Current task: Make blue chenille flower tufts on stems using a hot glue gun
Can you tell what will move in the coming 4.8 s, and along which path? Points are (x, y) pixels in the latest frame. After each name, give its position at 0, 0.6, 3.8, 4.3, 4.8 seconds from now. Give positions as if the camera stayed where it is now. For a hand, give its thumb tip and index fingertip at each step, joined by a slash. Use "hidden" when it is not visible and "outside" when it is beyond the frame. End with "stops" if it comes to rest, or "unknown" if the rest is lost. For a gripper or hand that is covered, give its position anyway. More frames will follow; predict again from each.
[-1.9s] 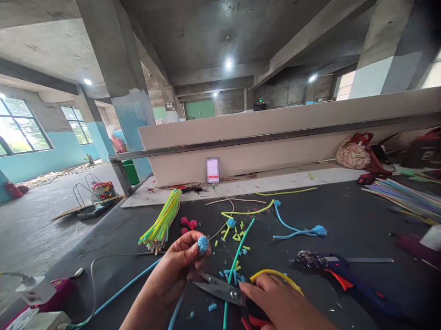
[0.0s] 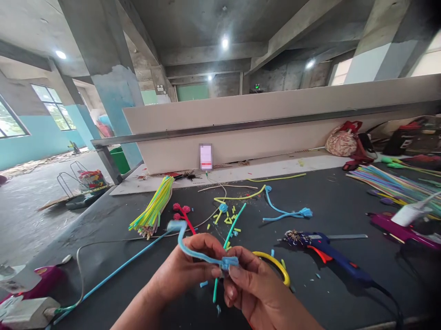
blue chenille flower tuft on stem: (207, 258) (212, 248) (214, 206) (213, 207) (218, 203)
scissors with red and yellow handles: (258, 263) (258, 263) hidden (245, 253) (246, 253)
left hand: (220, 274)/(219, 257) (224, 263)/(223, 263) (220, 237)/(214, 234) stops
right hand: (232, 269)/(232, 260) (232, 260)/(232, 268) unknown

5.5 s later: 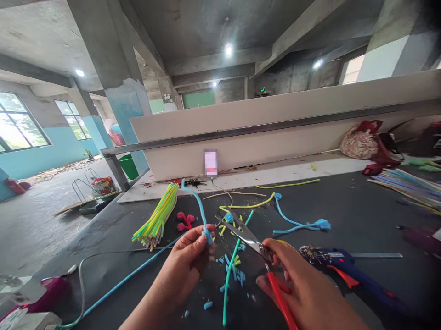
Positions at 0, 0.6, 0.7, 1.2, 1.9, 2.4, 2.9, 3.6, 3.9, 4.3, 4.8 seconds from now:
blue chenille flower tuft on stem: (204, 218) (212, 222) (213, 222) (213, 222) (214, 225) (212, 223) (207, 234) (207, 245) (205, 245) (206, 253) (222, 258)
scissors with red and yellow handles: (266, 254) (252, 271) (253, 273) (250, 273) (250, 271) (251, 271) (252, 273) (251, 276) (248, 276) (252, 275) (256, 267)
left hand: (207, 236)/(211, 229) (219, 251)/(214, 248) (221, 252)/(214, 251) (224, 254)/(215, 259) (223, 254)/(215, 255) (223, 257)/(215, 253) (202, 230)/(211, 230) (198, 232)/(211, 228) (198, 233)/(210, 229) (195, 229)/(205, 229) (216, 247)/(227, 243)
right hand: (264, 276)/(262, 250) (255, 294)/(248, 259) (256, 294)/(248, 261) (255, 300)/(247, 270) (252, 295)/(245, 264) (253, 297)/(245, 264) (255, 294)/(247, 262) (253, 300)/(245, 263) (252, 302)/(245, 266) (251, 297)/(243, 269) (234, 283)/(240, 255)

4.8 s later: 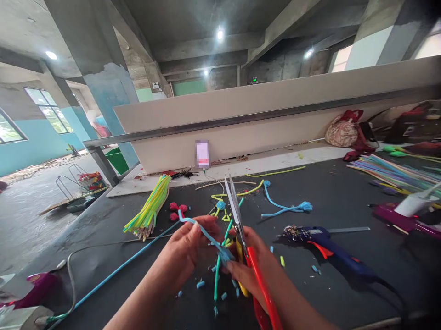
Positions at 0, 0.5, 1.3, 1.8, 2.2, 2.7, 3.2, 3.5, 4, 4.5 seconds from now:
blue chenille flower tuft on stem: (212, 240) (184, 219) (186, 227) (206, 260) (230, 266) (216, 258) (203, 230) (207, 234) (200, 223) (186, 213)
scissors with red and yellow handles: (244, 246) (247, 239) (251, 240) (252, 250) stops
left hand: (206, 230)/(217, 226) (191, 217)/(189, 224) (197, 229)/(192, 227) (224, 261)/(226, 263) (230, 278)/(227, 265) (217, 259)/(212, 257) (201, 236)/(198, 235) (206, 240)/(200, 236) (200, 229)/(198, 233) (185, 215)/(185, 224)
right hand: (224, 261)/(229, 237) (240, 251)/(244, 237) (255, 251)/(248, 232) (232, 259)/(226, 244) (233, 277)/(231, 249) (331, 258)/(332, 249) (320, 240)/(317, 232) (223, 247)/(220, 231) (234, 229)/(228, 218) (218, 242)/(218, 244)

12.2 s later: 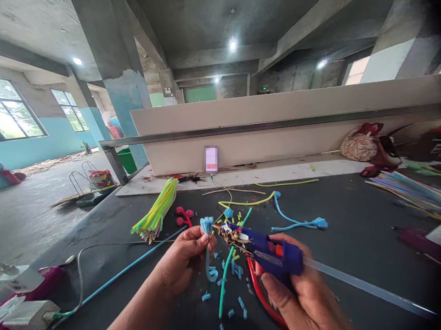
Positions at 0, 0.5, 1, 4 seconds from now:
blue chenille flower tuft on stem: (207, 234) (209, 235) (206, 237) (214, 226)

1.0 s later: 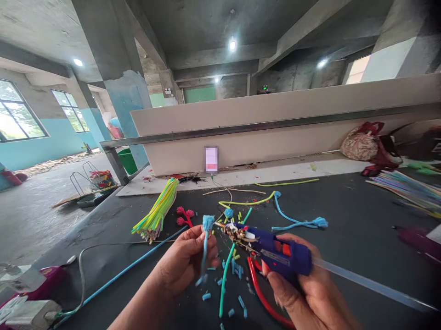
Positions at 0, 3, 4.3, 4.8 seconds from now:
blue chenille flower tuft on stem: (206, 237) (214, 226) (147, 225) (188, 239)
left hand: (211, 237)/(208, 239) (213, 236)/(208, 243) (154, 213)/(154, 216) (190, 228)/(198, 230)

